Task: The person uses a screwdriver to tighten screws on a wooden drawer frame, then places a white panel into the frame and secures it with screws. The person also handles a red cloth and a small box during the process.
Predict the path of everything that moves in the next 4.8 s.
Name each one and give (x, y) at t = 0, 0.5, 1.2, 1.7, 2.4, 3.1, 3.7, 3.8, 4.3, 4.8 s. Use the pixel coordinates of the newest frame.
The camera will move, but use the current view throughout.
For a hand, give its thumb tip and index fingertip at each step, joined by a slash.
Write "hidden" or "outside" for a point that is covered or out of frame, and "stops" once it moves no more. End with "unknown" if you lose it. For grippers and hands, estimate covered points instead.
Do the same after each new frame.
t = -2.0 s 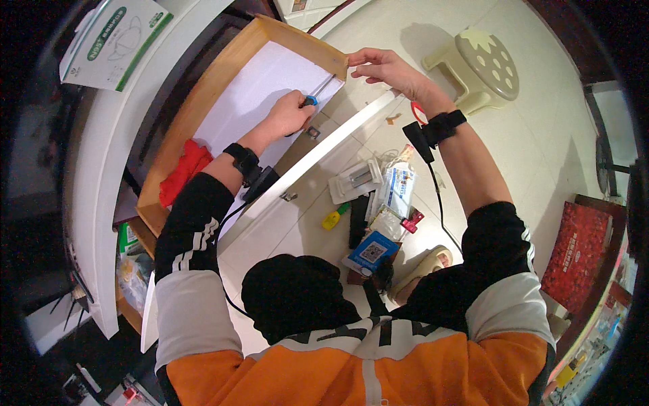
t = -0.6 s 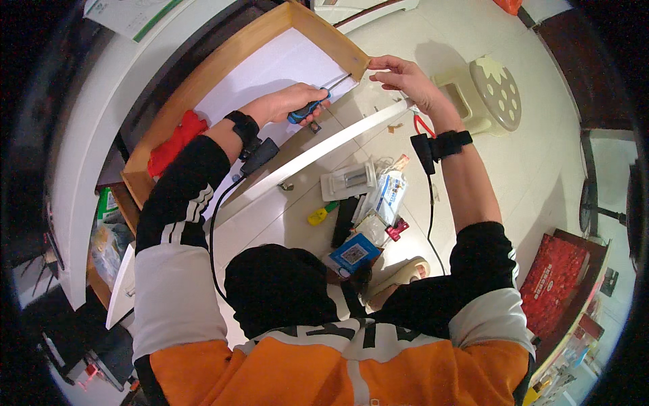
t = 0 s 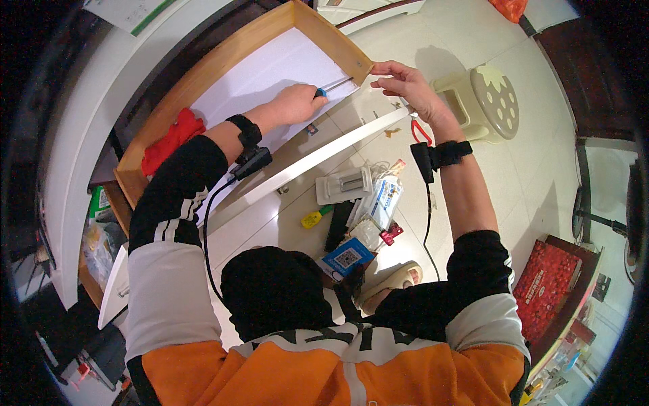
left hand: (325, 99)/(310, 102) (320, 97)/(307, 90) (321, 97)/(307, 95) (322, 93)/(315, 103) (314, 92)/(305, 88) (323, 97)/(312, 97) (322, 92)/(308, 92) (324, 92)/(311, 97) (325, 95)/(312, 97) (330, 94)/(315, 95)

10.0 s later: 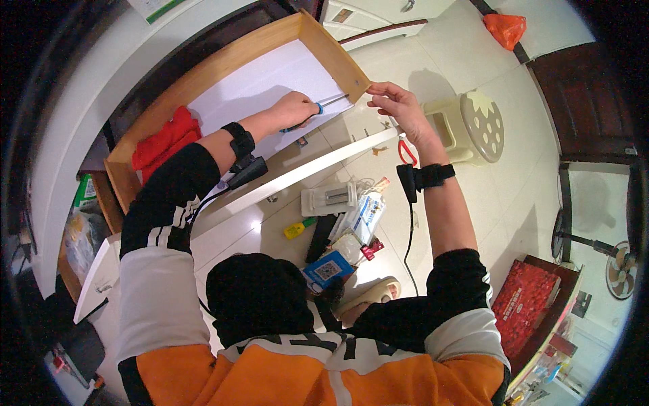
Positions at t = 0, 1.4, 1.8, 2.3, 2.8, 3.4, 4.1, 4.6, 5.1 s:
left hand: (319, 112)/(310, 120) (317, 112)/(309, 109) (321, 105)/(314, 117) (320, 112)/(307, 103) (322, 109)/(308, 116) (318, 110)/(307, 110) (320, 112)/(308, 108) (320, 110)/(305, 108) (316, 112)/(303, 111)

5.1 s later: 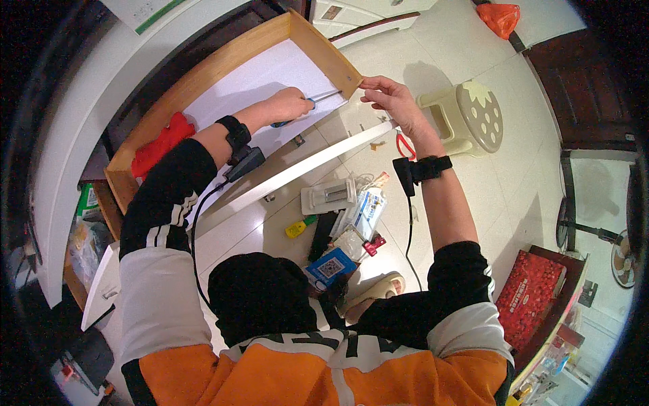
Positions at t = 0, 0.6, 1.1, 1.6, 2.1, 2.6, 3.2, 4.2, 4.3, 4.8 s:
blue and black screwdriver: (309, 103) (308, 101) (308, 100) (308, 101) (308, 100) (307, 104) (306, 97) (379, 34) (400, 33) (387, 83)
left hand: (311, 111)/(298, 110) (310, 110)/(300, 103) (309, 107)/(303, 98) (311, 109)/(299, 106) (309, 108)/(300, 99) (310, 107)/(296, 111) (303, 104)/(299, 94) (375, 26)/(375, 41) (397, 22)/(392, 35) (342, 65)/(331, 76)
right hand: (367, 93)/(361, 83) (367, 92)/(360, 83) (367, 94)/(361, 84) (367, 93)/(361, 84) (367, 93)/(361, 84) (367, 94)/(361, 85) (366, 93)/(360, 83) (391, 80)/(392, 40) (408, 71)/(411, 36) (399, 89)/(390, 88)

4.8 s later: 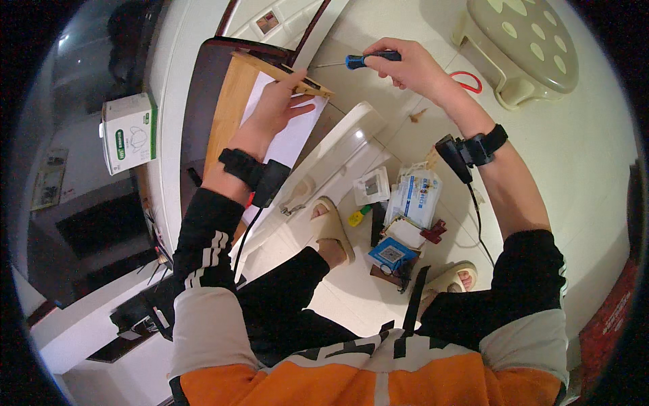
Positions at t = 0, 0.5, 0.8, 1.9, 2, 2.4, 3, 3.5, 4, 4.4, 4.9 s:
blue and black screwdriver: (355, 62) (355, 66) (350, 79) (351, 77) (351, 76) (364, 76) (308, 105) (285, 126) (308, 114) (314, 108) (318, 105)
left hand: (302, 71)/(309, 82) (302, 80)/(308, 83) (300, 79)/(302, 85) (297, 81)/(299, 85) (298, 79)/(302, 85) (307, 75)/(312, 78) (279, 87)/(299, 92) (280, 112)/(291, 116) (310, 114)/(317, 110) (318, 116)/(320, 107) (320, 113)/(318, 105)
right hand: (369, 62)/(369, 62) (362, 65)/(366, 62) (359, 74)/(364, 75) (351, 74)/(355, 68) (350, 74)/(354, 68) (370, 75)/(372, 70) (303, 126)/(291, 101) (281, 144)/(274, 134) (307, 64)/(320, 49) (318, 68)/(330, 66) (321, 67)/(331, 67)

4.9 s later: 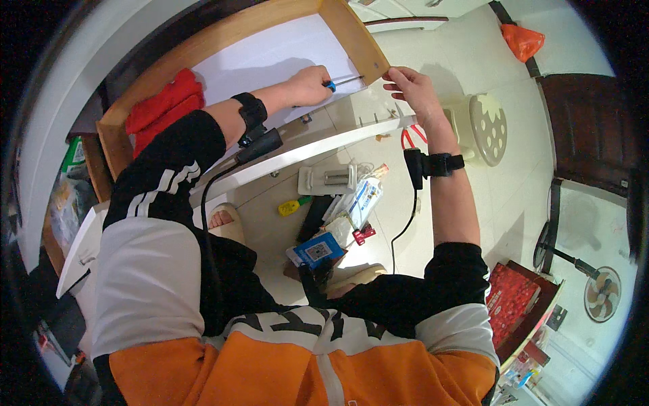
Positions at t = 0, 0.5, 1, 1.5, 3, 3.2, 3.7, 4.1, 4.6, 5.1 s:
left hand: (330, 93)/(326, 85) (327, 93)/(327, 83) (327, 93)/(324, 83) (329, 93)/(325, 83) (320, 92)/(308, 94) (319, 97)/(308, 92) (324, 94)/(310, 95) (326, 95)/(311, 88) (329, 94)/(315, 98) (327, 96)/(316, 99)

